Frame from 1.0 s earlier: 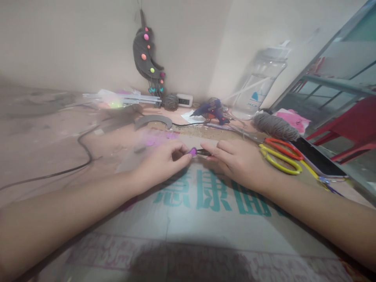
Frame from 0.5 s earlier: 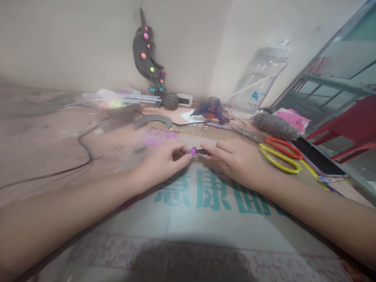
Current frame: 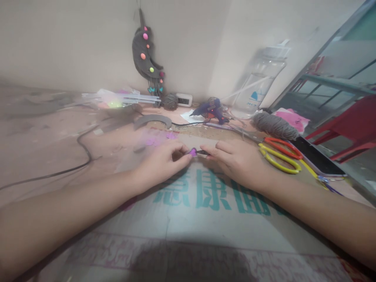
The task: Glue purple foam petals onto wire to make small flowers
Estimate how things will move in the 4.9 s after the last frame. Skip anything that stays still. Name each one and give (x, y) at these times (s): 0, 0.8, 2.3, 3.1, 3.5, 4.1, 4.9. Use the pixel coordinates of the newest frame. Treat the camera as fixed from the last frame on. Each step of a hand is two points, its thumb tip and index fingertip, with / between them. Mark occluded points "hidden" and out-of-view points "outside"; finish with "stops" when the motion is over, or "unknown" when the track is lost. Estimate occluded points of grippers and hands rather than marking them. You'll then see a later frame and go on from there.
pink thread snips: (207, 154) (215, 142) (219, 148) stops
blue hot glue gun: (210, 109) (210, 109) (224, 93) (199, 100) (230, 114) (235, 150) (232, 151)
right hand: (208, 161)/(204, 150) (213, 147)/(207, 134) (218, 107)/(220, 109) (198, 111)/(197, 110) (219, 127)/(217, 133) (224, 158)/(227, 162) (220, 159)/(217, 155)

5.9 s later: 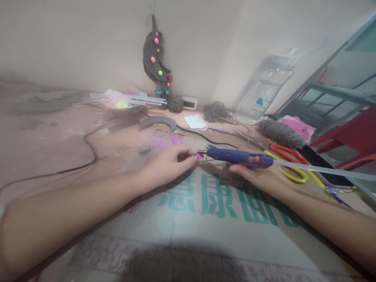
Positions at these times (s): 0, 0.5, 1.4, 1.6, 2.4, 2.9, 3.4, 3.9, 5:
blue hot glue gun: (240, 158) (265, 131) (211, 112) stops
light purple pen: (222, 131) (222, 131) (222, 131) (222, 131) (219, 130) (133, 132) (118, 146) stops
gray yarn strand: (213, 164) (213, 164) (213, 164) (213, 164) (213, 164) (213, 164) (213, 164) (213, 164) (205, 162)
left hand: (198, 158)/(192, 167) (200, 158)/(193, 167) (199, 158)/(193, 167) (199, 159)/(193, 168) (199, 160)/(194, 167) (199, 162)/(197, 168) (197, 163)/(200, 166) (202, 158)/(195, 167) (200, 156)/(195, 165)
right hand: (226, 165)/(227, 164) (252, 134)/(235, 146) (209, 118)/(212, 120) (216, 118)/(217, 113) (230, 131)/(232, 135) (150, 129)/(147, 128) (139, 145)/(130, 143) (207, 130)/(215, 144) (206, 155)/(206, 160)

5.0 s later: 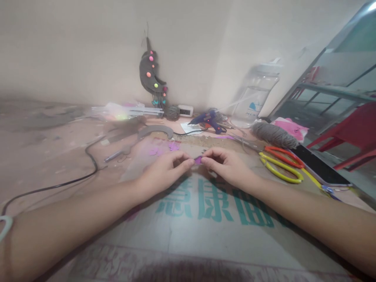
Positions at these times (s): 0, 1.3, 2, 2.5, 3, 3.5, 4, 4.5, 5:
purple foam petal: (198, 161) (196, 165) (195, 165) (196, 165) (195, 166) (196, 166) (195, 168) (195, 166) (197, 165)
gray yarn strand: (201, 167) (194, 172) (191, 173) (193, 173) (192, 173) stops
left hand: (194, 162)/(191, 170) (194, 161)/(193, 164) (193, 157)/(191, 164) (193, 165)/(190, 168) (191, 164)/(191, 170) (195, 164)/(192, 170) (196, 165)/(192, 170) (188, 153)/(191, 164) (189, 156)/(189, 155)
right hand: (200, 160)/(202, 165) (199, 165)/(199, 170) (198, 164)/(198, 170) (198, 164)/(199, 169) (198, 165)/(199, 169) (199, 166)/(199, 171) (198, 167)/(197, 172) (198, 165)/(199, 171) (199, 162)/(201, 168)

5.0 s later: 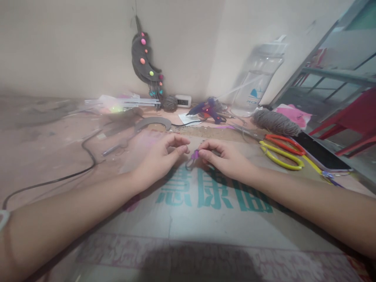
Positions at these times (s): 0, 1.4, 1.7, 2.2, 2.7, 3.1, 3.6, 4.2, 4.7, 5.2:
left hand: (187, 147)/(187, 145) (190, 147)/(191, 159) (194, 152)/(192, 162) (195, 155)/(193, 161) (193, 152)/(191, 164) (191, 148)/(194, 156) (188, 148)/(187, 150) (181, 146)/(187, 145) (192, 150)/(193, 157) (194, 153)/(193, 162)

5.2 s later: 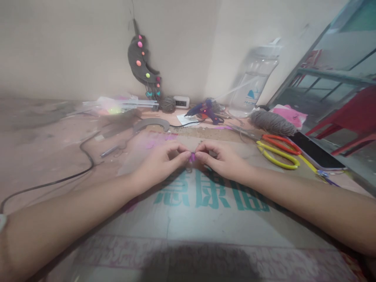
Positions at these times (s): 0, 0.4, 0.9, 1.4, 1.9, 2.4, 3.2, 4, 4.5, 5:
left hand: (191, 154)/(191, 162) (189, 151)/(190, 164) (187, 150)/(188, 149) (190, 149)/(188, 161) (192, 153)/(191, 161) (191, 155)/(190, 163) (191, 152)/(189, 157) (187, 148)/(189, 152) (191, 154)/(189, 160) (191, 153)/(191, 161)

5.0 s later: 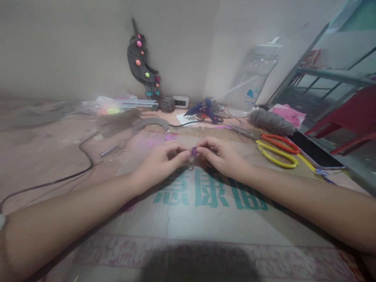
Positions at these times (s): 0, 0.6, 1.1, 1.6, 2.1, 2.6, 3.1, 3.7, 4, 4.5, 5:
blue hot glue gun: (203, 109) (203, 109) (203, 109) (203, 109) (203, 109) (203, 109) (203, 109) (203, 109) (203, 109) (202, 109) (215, 90)
gray yarn strand: (190, 164) (189, 162) (192, 166) (192, 164) (195, 163) (196, 162) (196, 161) (203, 159) stops
left hand: (190, 153)/(190, 161) (190, 153)/(188, 159) (192, 152)/(190, 158) (192, 152)/(188, 159) (191, 153)/(187, 158) (191, 154)/(186, 162) (188, 148)/(184, 157) stops
right hand: (197, 150)/(196, 154) (196, 151)/(194, 154) (197, 156)/(196, 159) (192, 158)/(189, 151) (194, 150)/(194, 156) (194, 149)/(194, 154) (194, 154)/(195, 159) (202, 140)/(206, 143) (216, 124)/(215, 119) (202, 120)/(206, 115) (209, 104)/(207, 106)

